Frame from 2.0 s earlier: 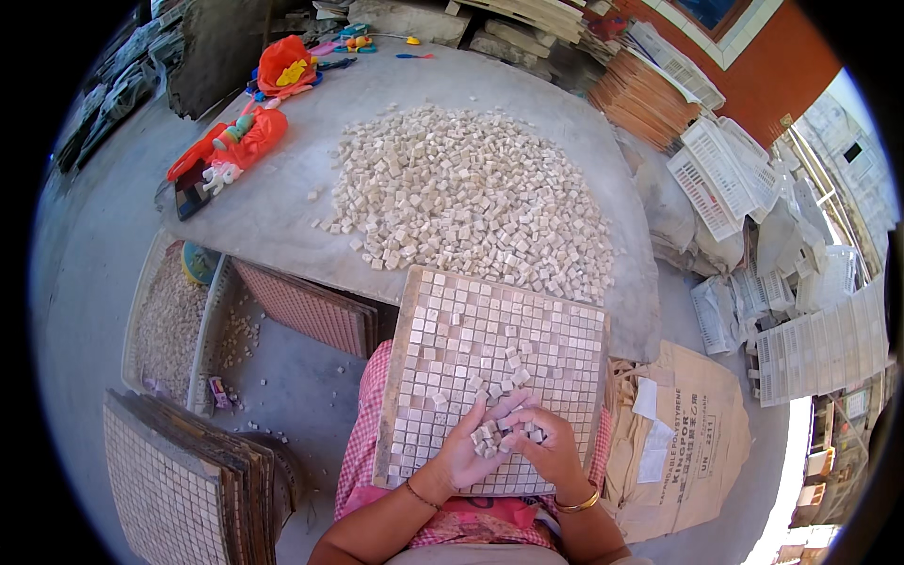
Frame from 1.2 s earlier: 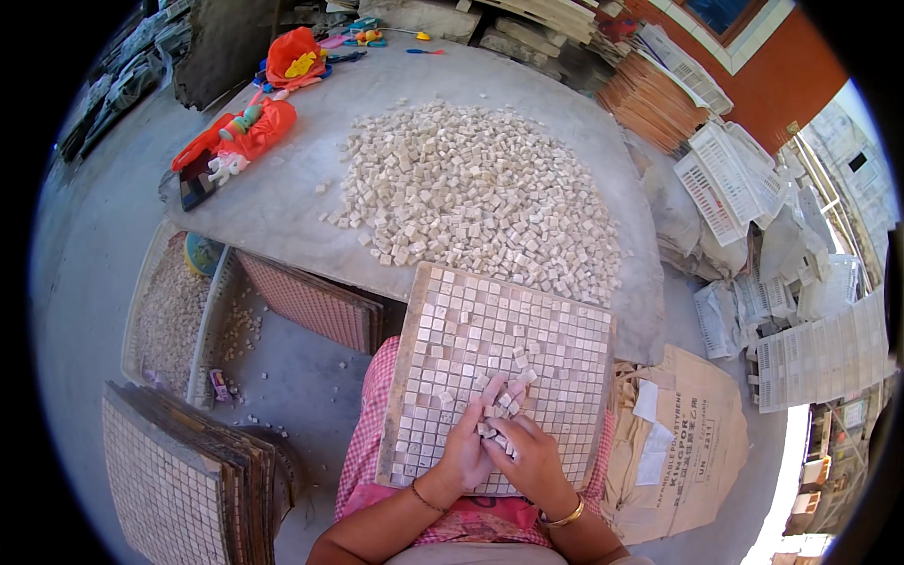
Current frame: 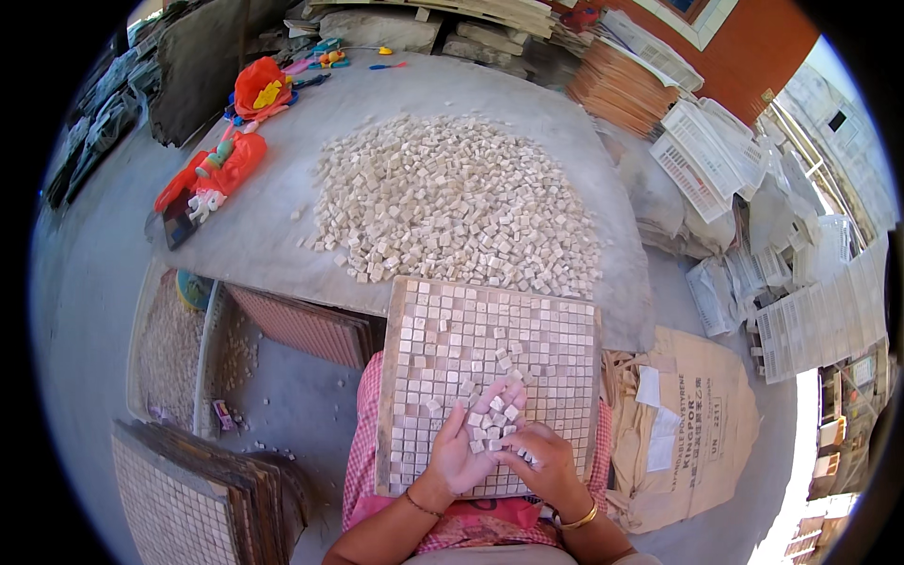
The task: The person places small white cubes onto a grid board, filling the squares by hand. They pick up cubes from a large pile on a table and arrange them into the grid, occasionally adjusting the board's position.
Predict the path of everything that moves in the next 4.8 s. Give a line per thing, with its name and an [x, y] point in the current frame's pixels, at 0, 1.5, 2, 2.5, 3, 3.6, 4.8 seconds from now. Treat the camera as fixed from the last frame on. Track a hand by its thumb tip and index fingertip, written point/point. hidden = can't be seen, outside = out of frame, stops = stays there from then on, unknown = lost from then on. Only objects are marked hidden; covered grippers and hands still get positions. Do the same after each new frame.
handful of small white cubes: [493, 424] [467, 457] [474, 460] [462, 465] [433, 457] [468, 449] [469, 444]
few small white cubes: hidden [528, 384] [554, 421] hidden hidden hidden [516, 418]
left hand: [459, 395]/[503, 381] [463, 416]/[464, 446] [458, 428]/[497, 425] [457, 435]/[475, 435] [415, 436]/[434, 431] [456, 425]/[480, 417] [456, 419]/[484, 402]
right hand: [499, 456]/[504, 440] [526, 388]/[530, 373] [569, 395]/[539, 406] [494, 456]/[486, 453] [534, 445]/[529, 450] [483, 443]/[479, 425] [510, 423]/[508, 412]

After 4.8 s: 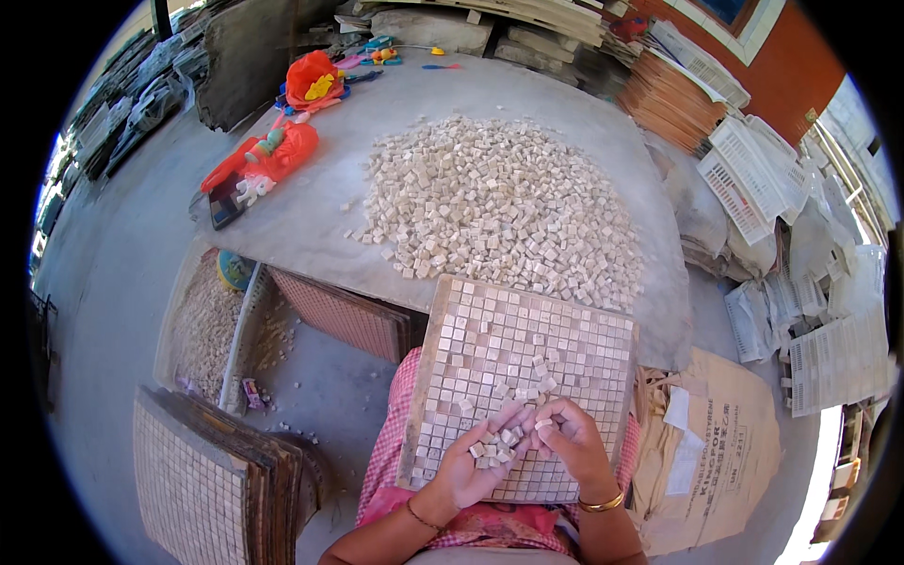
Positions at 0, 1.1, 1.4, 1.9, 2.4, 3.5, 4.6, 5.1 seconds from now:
few small white cubes: [545, 425] [533, 460] [552, 444] [574, 424] [528, 449] [543, 437] [544, 447] [521, 442]
left hand: [487, 420]/[516, 406] [487, 423]/[522, 411] [484, 421]/[518, 408] [475, 417]/[512, 406] [476, 416]/[517, 406] [475, 416]/[523, 413] [467, 411]/[527, 410] [479, 419]/[528, 435]
right hand: [539, 429]/[538, 418] [504, 466]/[513, 445] [525, 455]/[533, 445] [550, 423]/[556, 408] [511, 455]/[510, 437] [529, 440]/[528, 423] [542, 454]/[535, 445] [516, 442]/[510, 433]

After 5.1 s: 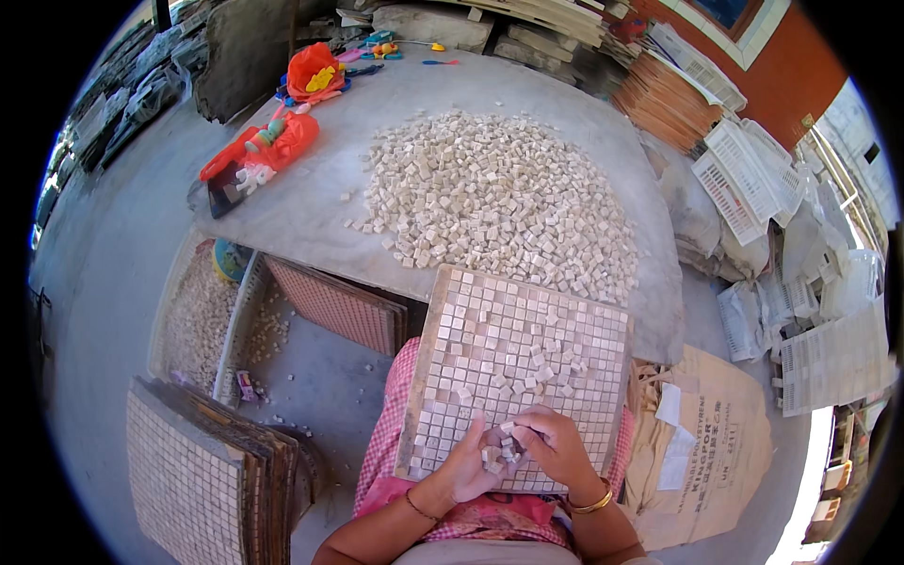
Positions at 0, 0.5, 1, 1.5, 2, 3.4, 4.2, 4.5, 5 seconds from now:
handful of small white cubes: [500, 451] [501, 447] [495, 450] [502, 447] [499, 445] [466, 442] [419, 433] [375, 428] [457, 440]
few small white cubes: [520, 431] [539, 420] [525, 436] [537, 429] [554, 429] [512, 429] [546, 428] [541, 432] [492, 465]
left hand: [477, 409]/[525, 425] [472, 401]/[530, 416] [462, 403]/[527, 414] [467, 403]/[533, 417] [470, 401]/[529, 412] [443, 412]/[482, 401] [381, 399]/[434, 390] [331, 395]/[386, 384] [427, 408]/[474, 399]
right hand: [515, 430]/[508, 422] [544, 420]/[535, 415] [518, 448]/[520, 431] [539, 427]/[533, 421] [540, 433]/[537, 419] [521, 429]/[508, 428] [559, 425]/[546, 425] [550, 429]/[539, 431] [483, 466]/[475, 460]

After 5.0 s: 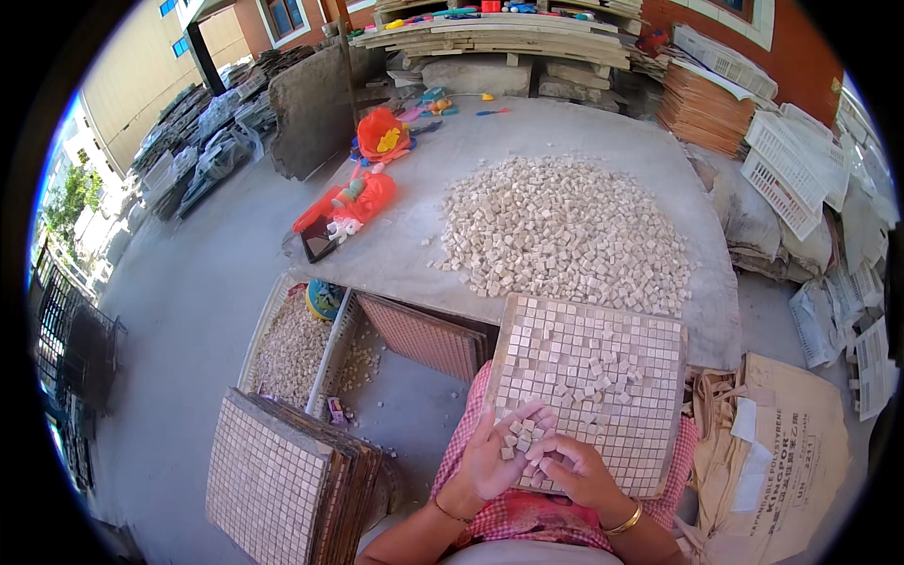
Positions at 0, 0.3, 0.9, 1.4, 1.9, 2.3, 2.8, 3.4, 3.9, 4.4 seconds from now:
handful of small white cubes: [520, 439] [546, 446] [539, 446] hidden hidden hidden hidden hidden hidden hidden
few small white cubes: [548, 460] [565, 457] [562, 449] [609, 428] [580, 451] [531, 474] [493, 460] hidden hidden hidden
left hand: [494, 409]/[537, 405] [518, 411]/[560, 411] [520, 419]/[548, 419] [265, 349]/[282, 352] [514, 454]/[514, 443] [491, 465]/[490, 460] [477, 478]/[475, 471] [487, 486]/[486, 479] [475, 488]/[484, 477] [472, 473]/[473, 466]
right hand: [540, 461]/[534, 456] [549, 455]/[548, 447] [567, 444]/[559, 444] [616, 426]/[610, 425] [585, 450]/[581, 450] [525, 478]/[520, 472] [500, 474]/[495, 459] [502, 463]/[495, 454] [577, 439]/[577, 434] [576, 443]/[575, 435]

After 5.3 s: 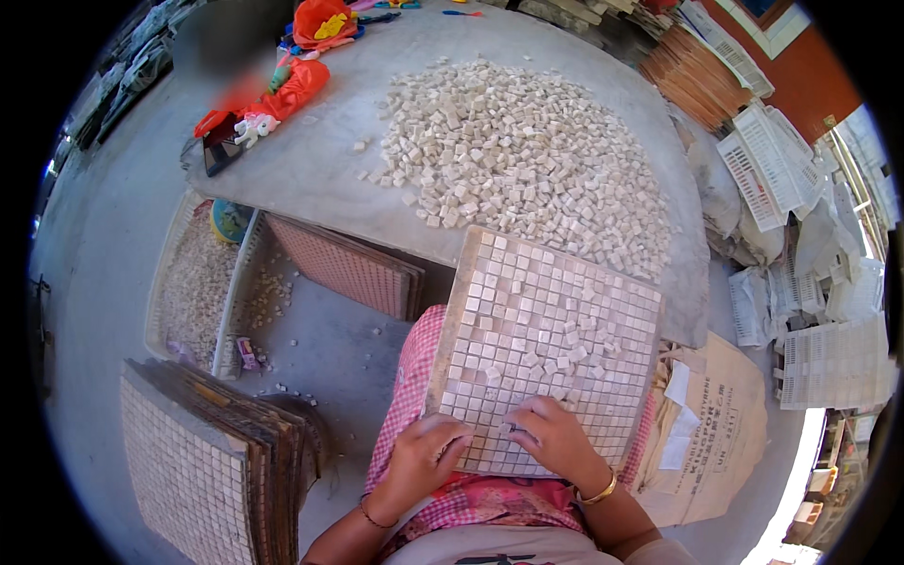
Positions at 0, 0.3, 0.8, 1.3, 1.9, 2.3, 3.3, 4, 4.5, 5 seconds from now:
left hand: [466, 441]/[467, 432] [483, 445]/[485, 431] [269, 361]/[277, 338] [263, 352]/[286, 334] [373, 368]/[381, 360] [436, 394]/[440, 388] [461, 372]/[459, 354] [443, 403]/[439, 386] [435, 390]/[450, 388] [439, 395]/[440, 389]
right hand: [513, 436]/[510, 417] [487, 460]/[487, 439] [498, 387]/[498, 367] [542, 378]/[548, 365] [505, 385]/[512, 367] [493, 390]/[498, 379] [531, 385]/[538, 366] [479, 384]/[479, 374] [454, 405]/[453, 388] [456, 407]/[455, 387]

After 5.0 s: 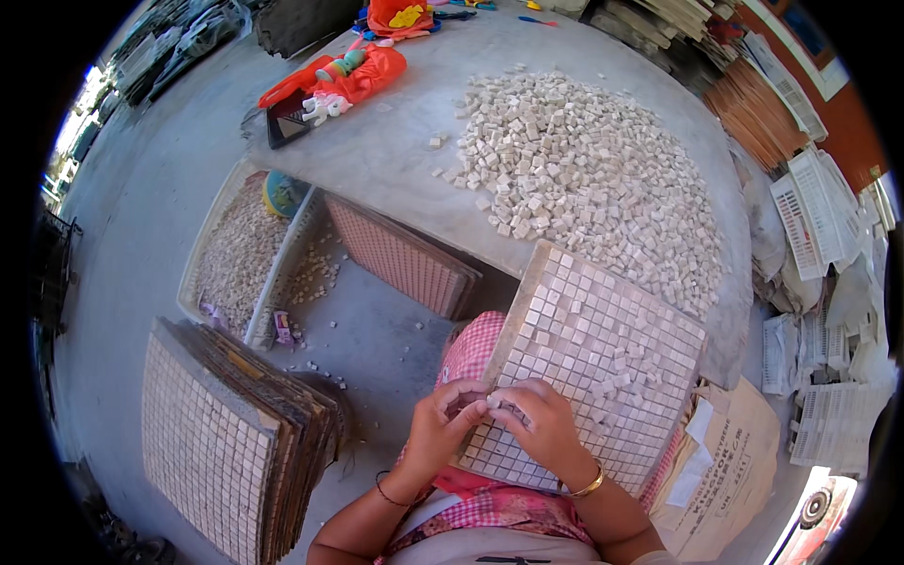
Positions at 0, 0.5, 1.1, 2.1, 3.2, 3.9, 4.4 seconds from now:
left hand: [481, 400]/[483, 394] [308, 320]/[318, 305] [450, 371]/[453, 366] [485, 393]/[474, 370] [482, 386]/[476, 371] [479, 383]/[477, 374] [517, 316]/[497, 289]
right hand: [496, 415]/[500, 395] [624, 395]/[627, 383] [500, 411]/[505, 394] [554, 373]/[556, 371] [536, 350]/[538, 344] [546, 332]/[549, 330] [553, 328]/[555, 326]

